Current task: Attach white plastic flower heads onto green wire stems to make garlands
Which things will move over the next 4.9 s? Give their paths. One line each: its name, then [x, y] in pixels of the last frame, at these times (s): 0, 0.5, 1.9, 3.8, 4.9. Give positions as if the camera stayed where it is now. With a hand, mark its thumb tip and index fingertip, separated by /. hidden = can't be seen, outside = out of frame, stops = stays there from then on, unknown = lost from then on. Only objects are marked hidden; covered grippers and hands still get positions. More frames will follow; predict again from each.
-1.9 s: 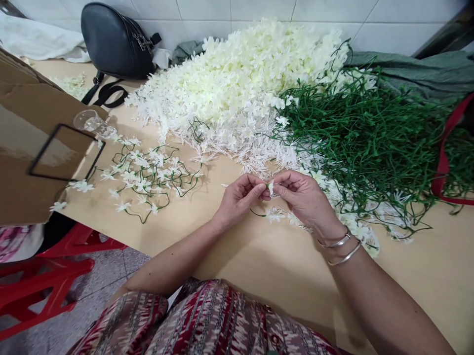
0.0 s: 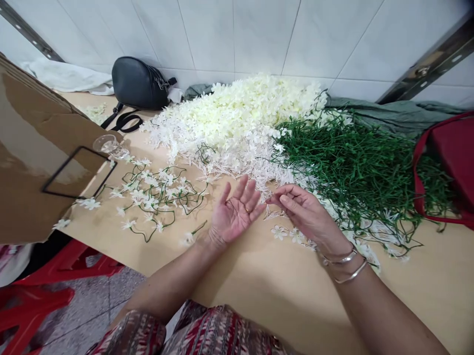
left hand: [228, 180]/[245, 176] [252, 186]/[260, 196] [274, 190]/[275, 191] [297, 239]/[297, 239] [298, 231]/[299, 234]
right hand: [279, 197]/[276, 195] [278, 198]/[273, 198] outside outside outside

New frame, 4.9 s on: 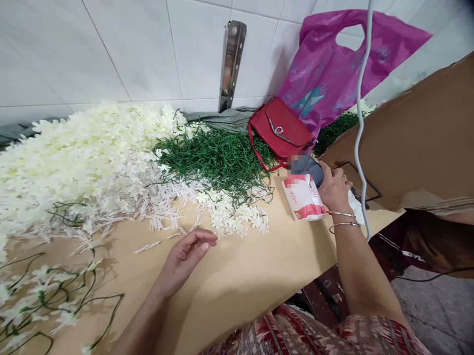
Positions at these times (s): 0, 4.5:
black smartphone: [307, 169] [299, 184]
right hand: [314, 179]/[321, 163] [317, 195]/[308, 182]

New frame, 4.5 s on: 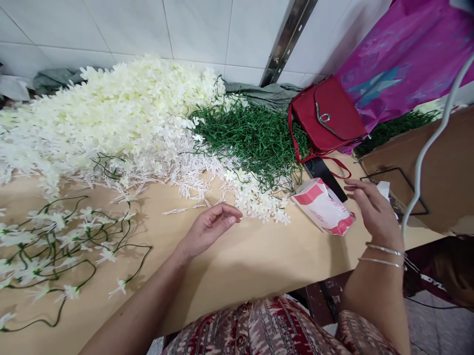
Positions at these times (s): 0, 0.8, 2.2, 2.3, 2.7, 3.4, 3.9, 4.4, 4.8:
pink and white tissue pack: [323, 206] [318, 188] [322, 196] stops
left hand: [236, 219]/[241, 218] [236, 218]/[240, 218] [214, 203]/[213, 196] [214, 202]/[215, 194] [219, 169]/[214, 168] [211, 184]/[210, 183] [226, 182]/[226, 179] [220, 180]/[219, 183] [225, 190]/[215, 185]
right hand: [350, 195]/[341, 179] [315, 201]/[337, 179] [248, 171]/[248, 168] [249, 169]/[247, 167] [251, 168]/[252, 168] [245, 171]/[237, 169] [248, 178]/[242, 176] [242, 187]/[240, 186] [233, 195]/[234, 198]

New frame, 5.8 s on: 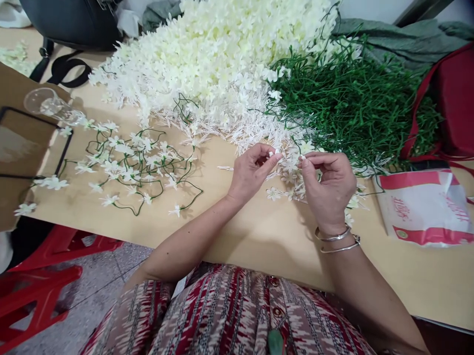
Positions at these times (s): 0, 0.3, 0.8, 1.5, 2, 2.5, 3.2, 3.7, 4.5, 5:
white plastic flower head: [278, 152] [280, 155] [281, 156] [279, 154] [289, 156] [285, 155] [290, 157] [291, 155] [305, 158] [294, 160]
left hand: [290, 152]/[275, 160] [290, 153]/[267, 161] [292, 153]/[272, 161] [288, 156]/[279, 157] [295, 157]/[273, 168] [287, 152]/[280, 156] [291, 158]/[286, 160] [292, 160]/[287, 161] [278, 155]/[282, 150] [292, 169]/[294, 160]
right hand: [305, 162]/[308, 163] [334, 150]/[340, 153] [365, 172]/[369, 175] [321, 159]/[328, 160] [295, 156]/[299, 160] [291, 161]/[292, 164] [287, 160]/[292, 165] [289, 159]/[296, 159] [300, 157]/[305, 159] [289, 162]/[291, 164]

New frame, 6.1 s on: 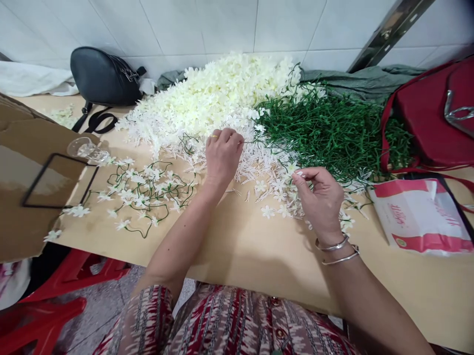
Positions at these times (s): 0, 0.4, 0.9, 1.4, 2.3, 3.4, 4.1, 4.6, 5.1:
white plastic flower head: [298, 174] [289, 180] [287, 182] [285, 183] [276, 194] [274, 187] [272, 184] stops
green wire stem: hidden [265, 173] [256, 179] [251, 205] [244, 212] [251, 212] stops
left hand: [239, 142]/[243, 145] [262, 172]/[259, 174] [265, 174]/[259, 169] [274, 185]/[267, 186] [276, 192]/[272, 196] [272, 187]/[271, 190] stops
right hand: [294, 176]/[295, 178] [283, 182]/[285, 181] [265, 200]/[257, 200] [282, 184]/[285, 185] [275, 194]/[279, 195] [273, 188]/[277, 189] [272, 187]/[278, 188] [274, 185]/[278, 183] [270, 187]/[277, 187]

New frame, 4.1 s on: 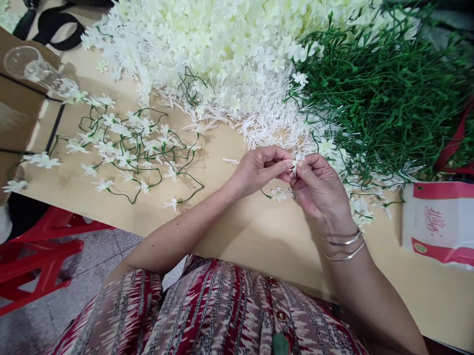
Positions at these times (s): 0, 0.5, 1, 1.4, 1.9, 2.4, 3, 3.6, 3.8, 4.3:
white plastic flower head: [297, 162] [300, 162] [296, 161] [301, 157] [279, 174] [271, 213] stops
green wire stem: [264, 192] [265, 192] [265, 193] [257, 187] [266, 169] [260, 197] stops
white plastic flower head: hidden hidden hidden hidden hidden [279, 193] [294, 157] [305, 162] [304, 160] [305, 176]
left hand: [306, 164]/[291, 167] [305, 161]/[291, 166] [302, 162]/[290, 167] [302, 157]/[287, 161] [281, 135]/[276, 136] [279, 192]/[275, 193] [289, 152]/[285, 155] [305, 163]/[301, 160] [303, 163]/[299, 163] [309, 178]/[300, 179]
right hand: [294, 165]/[299, 167] [300, 163]/[302, 161] [293, 165]/[300, 165] [313, 166]/[315, 161] [289, 185]/[292, 186] [292, 182]/[292, 188] [306, 164]/[311, 161] [306, 166]/[308, 168] [302, 167]/[303, 168] [299, 177]/[301, 167]

